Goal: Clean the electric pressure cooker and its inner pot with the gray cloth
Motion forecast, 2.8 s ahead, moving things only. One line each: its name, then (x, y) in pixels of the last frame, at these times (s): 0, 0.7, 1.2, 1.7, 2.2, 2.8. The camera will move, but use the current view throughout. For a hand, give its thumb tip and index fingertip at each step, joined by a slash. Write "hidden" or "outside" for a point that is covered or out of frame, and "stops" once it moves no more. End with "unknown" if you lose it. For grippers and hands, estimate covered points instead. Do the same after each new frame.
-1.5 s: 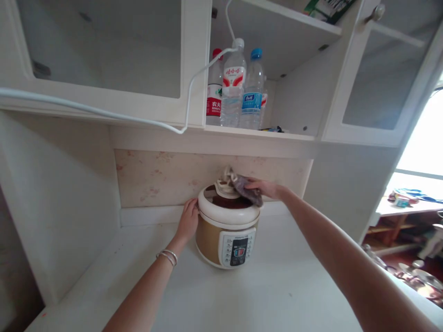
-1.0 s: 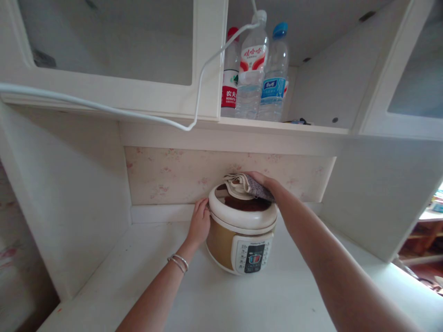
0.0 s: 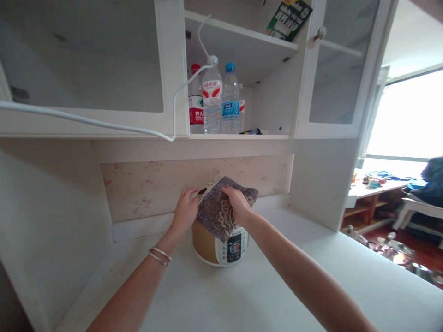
gray patterned cloth: (223, 208) (214, 199) (214, 186) (223, 203) (236, 229) (232, 232)
left hand: (196, 197)/(200, 190) (219, 189)/(215, 181) (214, 176)/(212, 182) unknown
right hand: (221, 188)/(216, 187) (274, 259)/(269, 264) (262, 266)/(258, 275) (260, 270)/(258, 281) (260, 272)/(261, 286) (261, 274)/(263, 287)

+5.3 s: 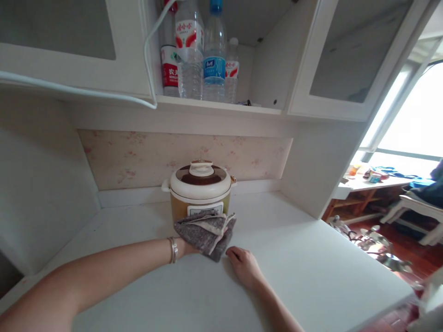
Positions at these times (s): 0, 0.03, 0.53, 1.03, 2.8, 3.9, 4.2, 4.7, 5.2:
gold and white electric pressure cooker: (201, 197) (201, 197) (201, 197) (201, 197) (252, 195) stops
gray patterned cloth: (206, 233) (203, 235) (175, 205) (194, 226) (290, 269) (294, 277) stops
left hand: (215, 215)/(215, 213) (215, 215)/(215, 213) (179, 215)/(176, 205) (202, 238)/(196, 219) (227, 204)/(229, 210) (177, 271)/(165, 286) (170, 276)/(158, 295) stops
right hand: (230, 251)/(227, 260) (230, 251)/(227, 260) (228, 250)/(226, 259) (208, 246)/(212, 225) (310, 275)/(302, 259) (181, 256)/(187, 273) (184, 261)/(191, 278) (181, 276)/(190, 294) (184, 271)/(189, 289)

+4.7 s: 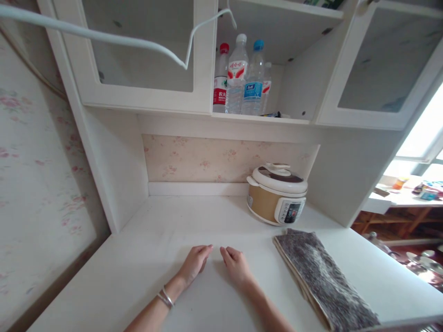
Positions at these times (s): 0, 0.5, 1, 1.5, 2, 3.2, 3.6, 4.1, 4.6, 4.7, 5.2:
right hand: (221, 247)/(228, 262) (223, 244)/(227, 259) (229, 235)/(231, 249) (236, 232)/(235, 240) (235, 233)/(234, 242) (231, 234)/(231, 245) stops

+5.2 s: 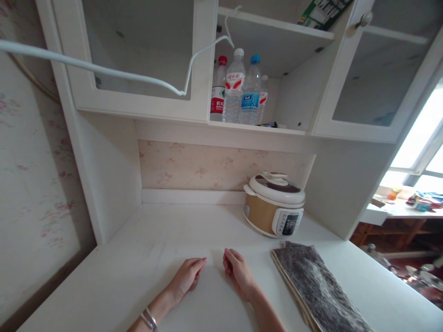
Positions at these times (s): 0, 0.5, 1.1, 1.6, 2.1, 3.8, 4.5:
gold and white electric pressure cooker: (274, 205) (274, 205) (274, 205) (274, 205) (275, 204) (170, 208) (169, 204)
left hand: (208, 257)/(199, 272) (208, 257)/(199, 272) (207, 258)/(199, 272) (211, 247)/(204, 261) (252, 189)/(249, 199) (137, 200)/(133, 197) (173, 226)/(163, 204)
right hand: (226, 248)/(225, 261) (226, 248)/(225, 261) (226, 249)/(225, 261) (211, 271)/(213, 284) (210, 276)/(211, 286) (211, 269)/(213, 283) (208, 271)/(209, 283)

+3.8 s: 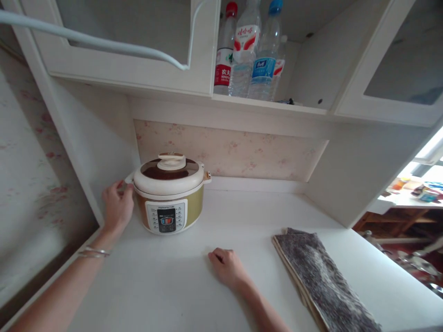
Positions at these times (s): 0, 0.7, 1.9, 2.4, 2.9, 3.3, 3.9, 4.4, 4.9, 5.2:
gray patterned cloth: (318, 279) (318, 279) (182, 262) (139, 275) stops
left hand: (132, 185)/(128, 182) (173, 212)/(161, 190) (232, 302)/(237, 302) (210, 229)/(212, 235) (220, 249)/(220, 254) (221, 249)/(223, 252) (221, 250)/(221, 255) stops
right hand: (212, 254)/(213, 266) (209, 255)/(210, 267) (185, 277)/(178, 262) (211, 238)/(206, 245) (226, 252)/(220, 257) (226, 253)/(217, 248) (224, 254)/(216, 248) (224, 254)/(216, 253) stops

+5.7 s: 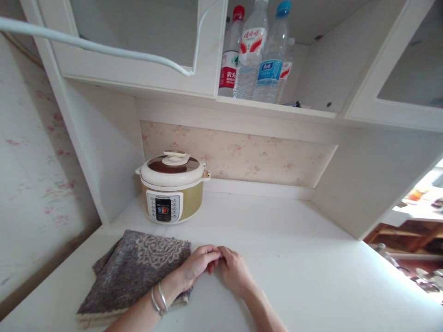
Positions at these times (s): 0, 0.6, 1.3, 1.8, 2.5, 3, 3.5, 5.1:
gold and white electric pressure cooker: (173, 188) (173, 188) (173, 188) (173, 188) (173, 188) (173, 188) (173, 188) (216, 198)
left hand: (221, 254)/(220, 260) (221, 254)/(220, 261) (221, 254)/(220, 260) (221, 254)/(220, 260) (221, 254)/(220, 261) (221, 254)/(219, 261) (153, 212)/(152, 210) unknown
right hand: (224, 260)/(215, 260) (223, 260)/(216, 260) (224, 261)/(216, 260) (224, 261)/(215, 259) (224, 261)/(215, 259) (224, 261)/(215, 259) (220, 249)/(216, 249) (253, 184)/(253, 186)

